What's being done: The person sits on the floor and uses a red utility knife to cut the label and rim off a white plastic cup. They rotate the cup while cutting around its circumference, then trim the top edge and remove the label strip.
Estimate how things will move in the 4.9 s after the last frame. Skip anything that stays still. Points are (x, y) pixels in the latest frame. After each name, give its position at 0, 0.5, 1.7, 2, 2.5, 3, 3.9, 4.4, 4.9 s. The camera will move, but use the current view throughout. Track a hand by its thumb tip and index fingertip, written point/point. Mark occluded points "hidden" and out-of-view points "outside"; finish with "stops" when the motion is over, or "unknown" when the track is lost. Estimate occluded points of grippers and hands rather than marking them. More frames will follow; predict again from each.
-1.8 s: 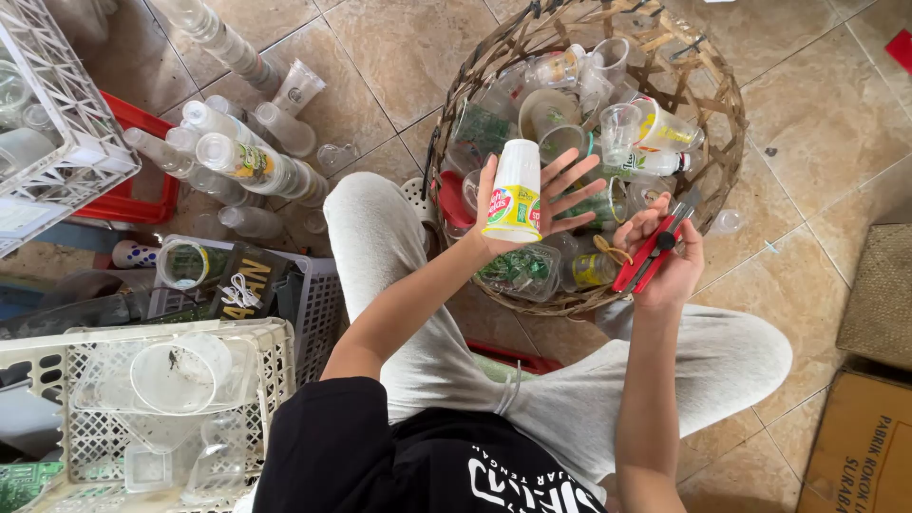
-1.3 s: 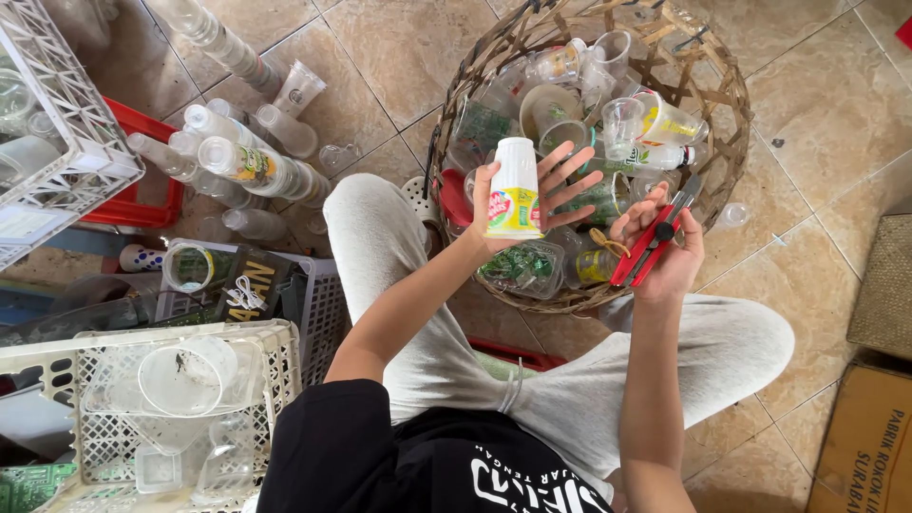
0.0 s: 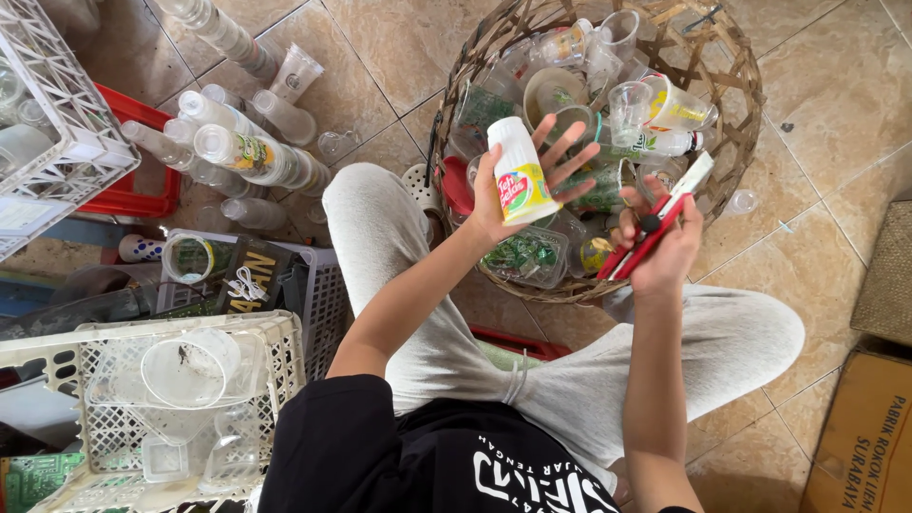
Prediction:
white plastic cup with yellow label: (520, 172) (540, 175) (525, 219) (501, 239) (528, 264) (512, 258) stops
red utility knife: (653, 225) (618, 237) (598, 286) (589, 301) (605, 306) (585, 303) (582, 308) (584, 288) (591, 302)
left hand: (496, 147)/(551, 112) (517, 146)/(551, 152) (583, 244)/(520, 178) (558, 252)/(486, 191) (581, 275)/(520, 214) (563, 266)/(501, 213) (561, 268)/(497, 214) (557, 259)/(499, 208) (562, 267)/(501, 214)
right hand: (691, 198)/(652, 174) (645, 235)/(628, 195) (591, 299)/(591, 272) (567, 315)/(567, 295) (600, 313)/(594, 290) (574, 318)/(567, 293) (576, 315)/(569, 290) (581, 299)/(575, 271) (585, 316)/(577, 290)

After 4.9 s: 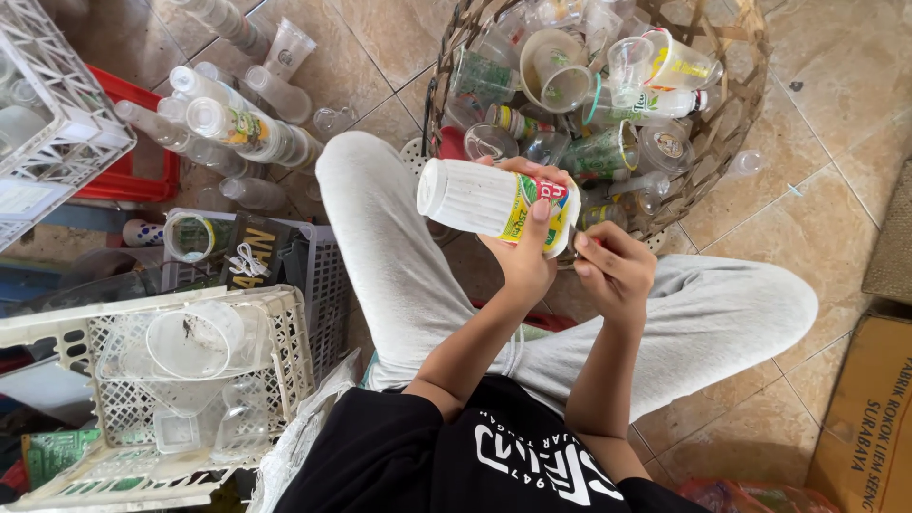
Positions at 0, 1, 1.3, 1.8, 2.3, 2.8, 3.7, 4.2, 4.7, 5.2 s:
white plastic cup with yellow label: (497, 202) (520, 219) (517, 216) (526, 224) (526, 220) (540, 175) (520, 174) (515, 176) stops
red utility knife: (581, 248) (598, 247) (595, 259) (603, 258) (601, 254) (598, 243) (578, 228) (579, 236) stops
left hand: (548, 205)/(487, 157) (577, 225)/(506, 171) (571, 222)/(506, 171) (586, 235)/(522, 178) (584, 241)/(525, 170) (568, 221)/(510, 142) (573, 176)/(527, 150) (557, 179)/(514, 143) (562, 189)/(506, 144) (548, 185)/(509, 143)
right hand: (575, 261)/(568, 237) (601, 264)/(587, 230) (596, 265)/(580, 245) (609, 265)/(589, 250) (608, 262)/(597, 237) (592, 256)/(587, 239) (580, 237)/(577, 213) (577, 248)/(574, 226) stops

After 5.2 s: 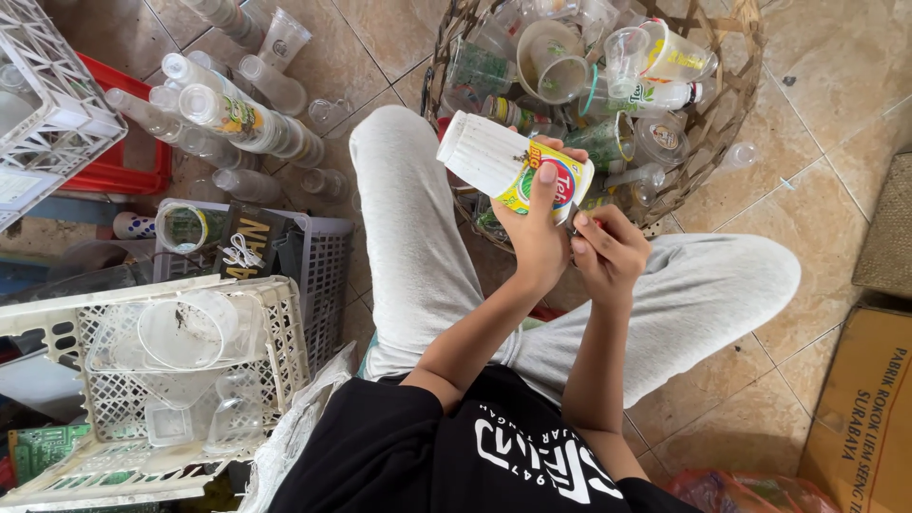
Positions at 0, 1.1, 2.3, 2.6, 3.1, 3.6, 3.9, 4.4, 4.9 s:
white plastic cup with yellow label: (514, 167) (516, 182) (529, 198) (544, 209) (554, 207) (539, 203) (524, 195) (523, 173) (558, 129)
red utility knife: (580, 224) (591, 229) (601, 243) (606, 256) (611, 254) (597, 258) (593, 250) (596, 227) (595, 215)
left hand: (549, 171)/(510, 129) (560, 197)/(514, 137) (579, 237)/(538, 146) (592, 252)/(563, 156) (591, 263)/(586, 154) (581, 254)/(571, 153) (561, 252)/(546, 135) (573, 244)/(526, 100) (570, 187)/(553, 106)
right hand: (575, 237)/(571, 214) (590, 246)/(580, 225) (605, 254)/(605, 234) (617, 249)/(616, 219) (623, 249)/(619, 224) (611, 246)/(605, 224) (601, 250)/(585, 233) (593, 242)/(584, 219) (587, 225)/(590, 200)

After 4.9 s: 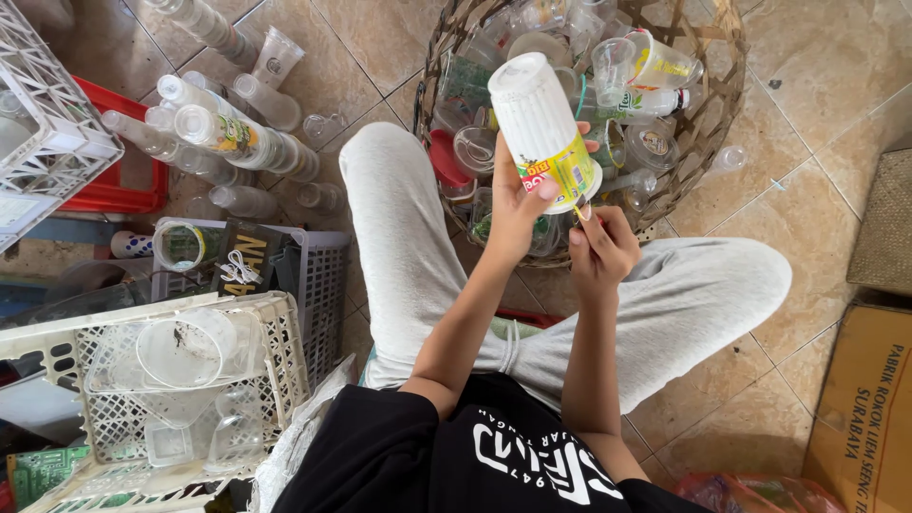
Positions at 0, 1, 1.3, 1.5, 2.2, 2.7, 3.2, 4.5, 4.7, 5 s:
white plastic cup with yellow label: (543, 133) (507, 171) (512, 175) (514, 178) (521, 179) (523, 177) (518, 175) (526, 170) (507, 163) (521, 145)
red utility knife: (583, 217) (572, 231) (578, 225) (587, 213) (589, 225) (585, 224) (584, 224) (586, 214) (575, 221) (616, 211)
left hand: (556, 189)/(538, 110) (560, 187)/(520, 146) (569, 189)/(504, 137) (575, 193)/(504, 137) (575, 194)/(515, 139) (572, 188)/(524, 151) (567, 191)/(528, 149) (575, 183)/(534, 150) (555, 171)/(514, 144) (570, 165)/(525, 124)
right hand: (575, 227)/(578, 202) (570, 242)/(565, 220) (577, 233)/(574, 202) (583, 232)/(581, 201) (583, 245)/(580, 220) (581, 234)/(579, 209) (581, 235)/(581, 209) (584, 224)/(591, 192) (576, 232)/(573, 196) (601, 204)/(644, 151)

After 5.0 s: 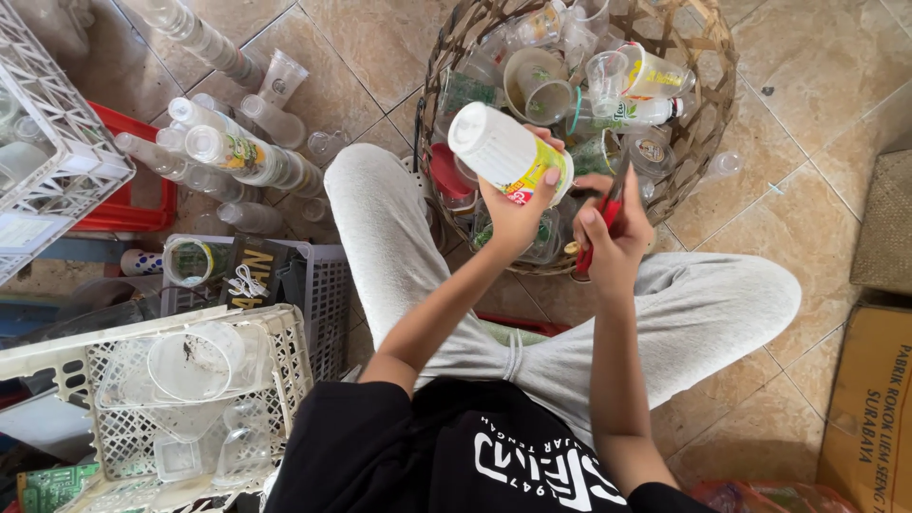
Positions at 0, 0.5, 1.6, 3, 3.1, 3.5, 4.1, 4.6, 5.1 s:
white plastic cup with yellow label: (510, 154) (535, 159) (517, 129) (509, 113) (510, 119) (513, 111) (540, 126) (541, 126) (533, 139)
red utility knife: (606, 214) (597, 195) (593, 201) (545, 204) (544, 205) (562, 198) (583, 195) (578, 194) (566, 187)
left hand: (558, 171)/(513, 134) (566, 185)/(536, 135) (542, 156)/(526, 123) (502, 115)/(528, 108) (498, 114)/(531, 110) (505, 112)/(535, 108) (552, 129)/(557, 127) (571, 130)/(557, 132) (559, 131)/(544, 137)
right hand: (591, 207)/(629, 155) (564, 189)/(597, 137) (569, 201)/(597, 155) (521, 223)/(537, 180) (521, 224)/(538, 180) (545, 187)/(551, 170) (572, 187)/(580, 157) (571, 187)/(573, 159) (555, 185)/(556, 167)

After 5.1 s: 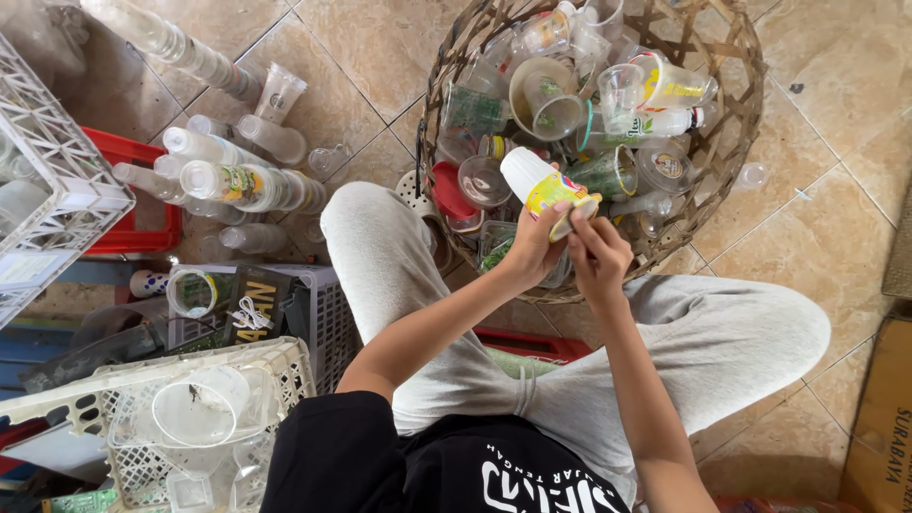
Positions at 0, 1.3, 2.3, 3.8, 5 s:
white plastic cup with yellow label: (546, 190) (542, 180) (457, 156) (510, 223) (510, 229)
red utility knife: (581, 235) (588, 211) (551, 266) (551, 262) (549, 254)
left hand: (575, 186)/(558, 183) (578, 193)/(556, 176) (469, 147)/(473, 145) (534, 229)/(505, 219) (533, 232)/(511, 225)
right hand: (570, 232)/(571, 213) (589, 210)/(592, 184) (539, 281)/(543, 267) (528, 244)/(539, 241) (531, 250)/(540, 249)

